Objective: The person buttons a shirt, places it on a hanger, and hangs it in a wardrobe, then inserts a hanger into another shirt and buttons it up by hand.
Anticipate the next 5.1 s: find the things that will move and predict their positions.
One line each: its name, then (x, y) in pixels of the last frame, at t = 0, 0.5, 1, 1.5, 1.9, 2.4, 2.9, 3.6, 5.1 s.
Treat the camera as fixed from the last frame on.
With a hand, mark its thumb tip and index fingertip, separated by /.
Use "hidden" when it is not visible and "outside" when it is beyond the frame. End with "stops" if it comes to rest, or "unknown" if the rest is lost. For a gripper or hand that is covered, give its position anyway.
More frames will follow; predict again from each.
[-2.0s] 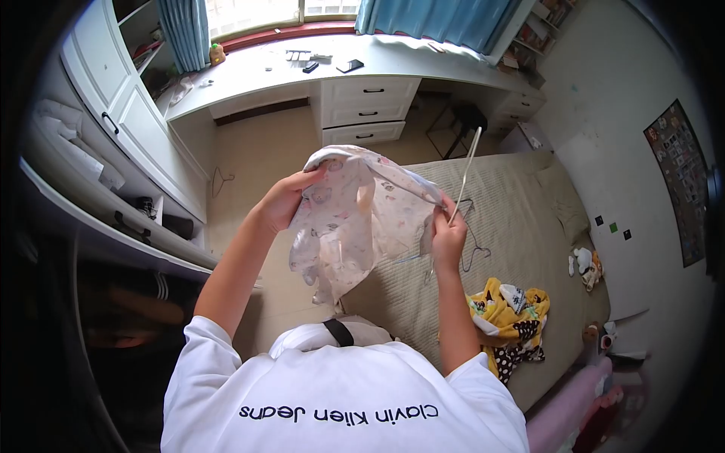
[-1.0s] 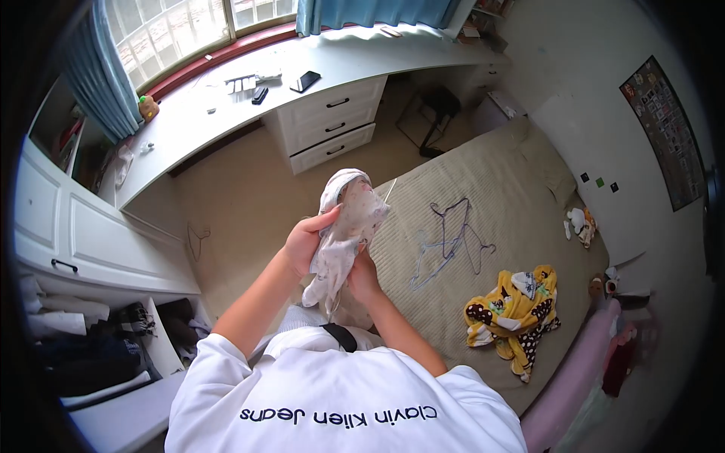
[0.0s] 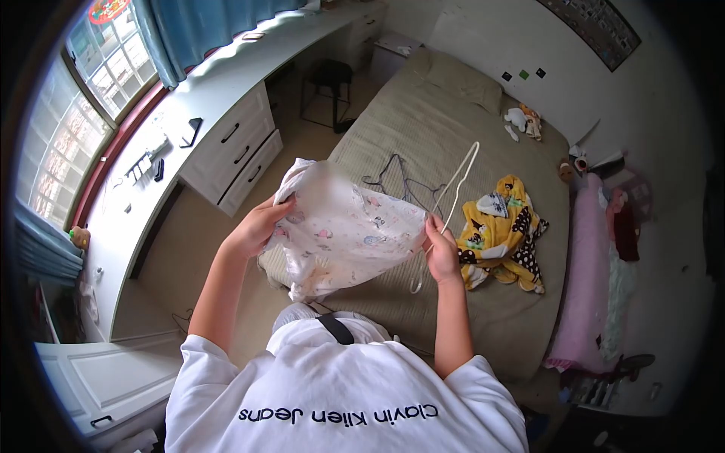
white patterned short-sleeved shirt: (340, 230) (344, 182) (310, 159) (282, 224) (281, 223) (252, 207) (268, 214) (250, 213) (250, 203)
white wire hanger: (446, 215) (460, 208) (346, 217) (333, 211) (338, 237) (307, 224) (312, 201) hidden (302, 243)
left hand: (291, 200)/(299, 194) (324, 128)/(346, 132) (288, 83)/(324, 94) (283, 232)/(295, 218) (277, 190)/(280, 198) (259, 167)/(280, 167) (255, 195)/(278, 189) (257, 211)/(271, 216) (229, 158)/(243, 152)
right hand: (429, 221)/(418, 214) (439, 213)/(419, 210) (329, 213)/(325, 227) (335, 202)/(323, 224) (353, 226)/(330, 241) (285, 225)/(270, 227) (262, 221)/(279, 211) (262, 225)/(265, 217) (291, 240)/(287, 229)

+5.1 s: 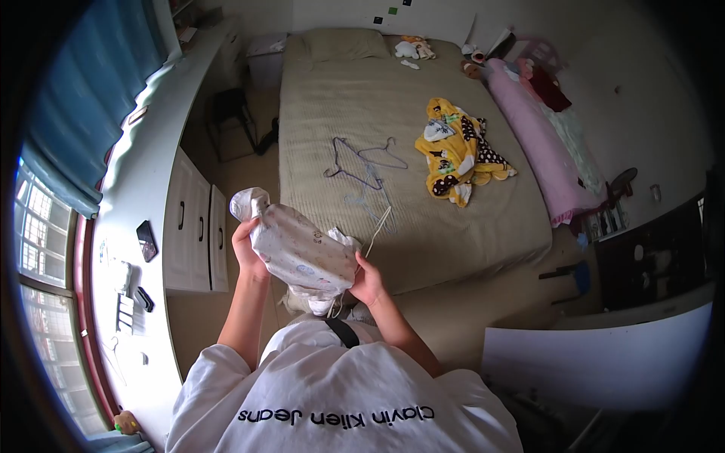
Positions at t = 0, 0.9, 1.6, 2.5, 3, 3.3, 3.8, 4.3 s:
white patterned short-sleeved shirt: (301, 249) (363, 220) (430, 222) (481, 207) (476, 190) (456, 179) (460, 163) (468, 176)
white wire hanger: (366, 249) (430, 207) (456, 184) (520, 140) (516, 159) (508, 166) (507, 141) (514, 141)
left hand: (254, 220)/(264, 206) (378, 209)/(377, 198) (426, 214)/(430, 200) (453, 236)/(452, 226) (404, 183)/(399, 180) (393, 156)/(391, 153) (385, 123)/(389, 128) (407, 170)/(406, 159)
right hand: (357, 253)/(340, 249) (403, 226)/(405, 221) (460, 205)/(453, 202) (529, 163)/(512, 145) (528, 174)/(526, 169) (513, 176)/(513, 167) (516, 147)/(516, 144) (519, 152)/(518, 153)

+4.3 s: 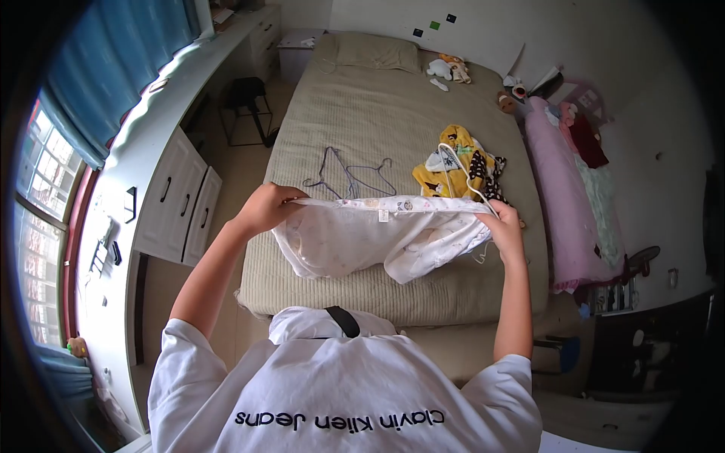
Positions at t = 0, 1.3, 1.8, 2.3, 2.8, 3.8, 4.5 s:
white patterned short-sleeved shirt: (379, 232) (330, 245) (327, 242) (337, 249) (347, 254) (347, 263) (327, 247)
white wire hanger: (473, 195) (378, 251) (390, 253) (385, 235) (384, 239) (375, 243) (369, 229)
left hand: (298, 209)/(305, 195) (323, 201)/(323, 197) (354, 255)/(363, 231) (308, 218)/(313, 207) (340, 243)/(344, 224) (350, 250)/(353, 234) (312, 223)/(321, 205)
right hand: (477, 212)/(476, 213) (385, 244)/(389, 248) (372, 236)/(370, 243) (388, 241)/(385, 243) (383, 243)/(379, 248) (367, 247)/(367, 230) (353, 273)/(357, 266)

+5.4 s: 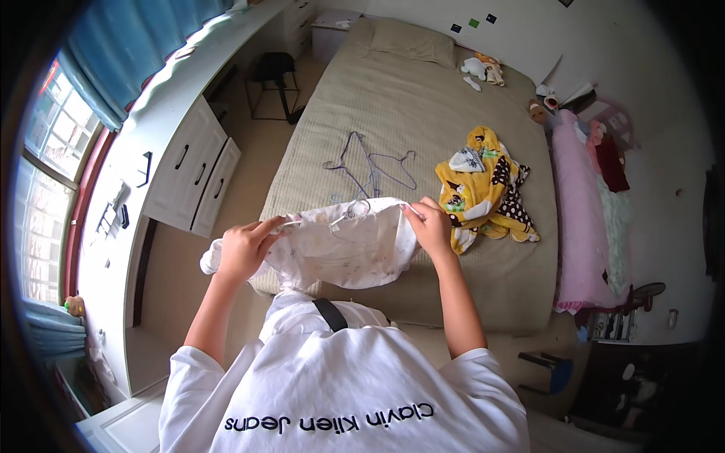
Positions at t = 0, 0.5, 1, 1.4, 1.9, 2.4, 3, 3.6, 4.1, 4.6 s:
white patterned short-sleeved shirt: (338, 245) (339, 231) (350, 223) (341, 217) (331, 215) (342, 202) (341, 199) (349, 204) (345, 227) (341, 240)
white wire hanger: (346, 221) (343, 208) (319, 199) (295, 193) (296, 196) (283, 177) (286, 174) (282, 181) (322, 213) (340, 216)
left hand: (274, 237)/(279, 223) (287, 229)/(293, 210) (268, 219)/(266, 205) (252, 213)/(251, 197) (251, 215)/(250, 201) (245, 203)/(242, 189) (247, 195)/(247, 183) (241, 200)/(240, 187) (278, 216)/(280, 199) (295, 247)/(301, 211)
right hand: (405, 210)/(411, 210) (403, 210)/(404, 208) (456, 212)/(471, 199) (417, 225)/(410, 222) (393, 218)/(396, 210) (447, 196)/(446, 194) (407, 240)/(407, 231) (457, 224)/(460, 214) (421, 218)/(438, 192) (384, 232)/(379, 225)

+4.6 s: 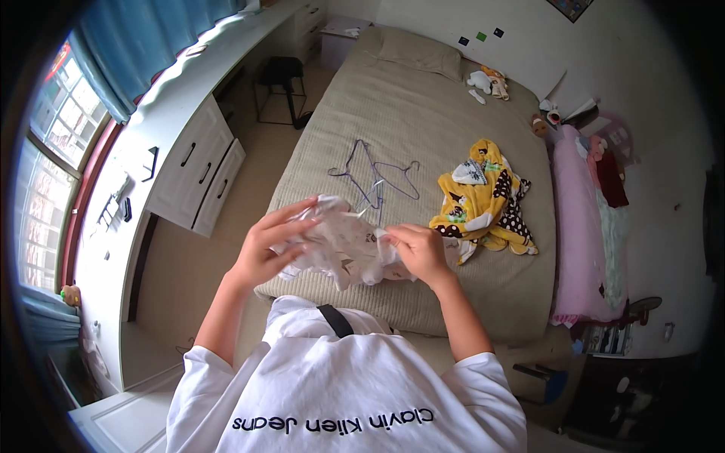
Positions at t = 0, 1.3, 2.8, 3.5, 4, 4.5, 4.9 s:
white wire hanger: (351, 221) (372, 217) (353, 224) (346, 223) (367, 217) (369, 219) (375, 214)
left hand: (307, 248)/(316, 214) (314, 223)/(297, 209) (297, 232)/(288, 217) (301, 212)/(302, 192) (305, 211)/(301, 174) (299, 204)/(309, 191) (305, 213)/(315, 188)
right hand: (392, 238)/(387, 231) (418, 236)/(420, 228) (397, 245)/(396, 239) (385, 246)/(385, 241) (403, 236)/(407, 231) (408, 239)/(409, 232) (415, 237)/(418, 230)

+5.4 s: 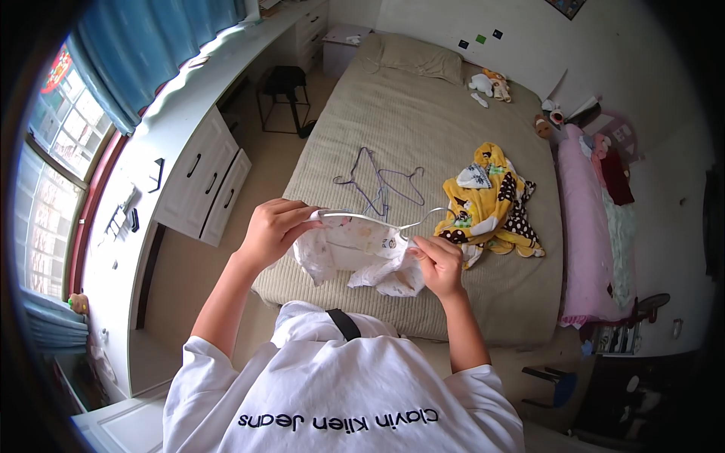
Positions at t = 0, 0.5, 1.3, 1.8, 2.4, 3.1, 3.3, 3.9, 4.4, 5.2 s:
white patterned short-sleeved shirt: (353, 251) (350, 252) (361, 246) (353, 269) (308, 316) (358, 255) stops
white wire hanger: (379, 230) (372, 223) (362, 229) (350, 274) (322, 321) (370, 210) stops
left hand: (317, 227)/(314, 213) (322, 227)/(321, 215) (294, 232)/(289, 220) (283, 269)/(281, 264) (232, 300)/(238, 291) (340, 212)/(342, 198) (337, 237)/(337, 227) (348, 235)/(335, 222) (355, 242)/(354, 237) (353, 252)/(353, 243)
right hand: (413, 248)/(415, 239) (411, 242)/(414, 233) (444, 243)/(452, 247) (422, 279)/(428, 286) (392, 342)/(399, 345) (407, 227)/(412, 228) (388, 260)/(391, 259) (385, 256)/(386, 256) (365, 249)/(362, 242) (369, 242)/(365, 234)

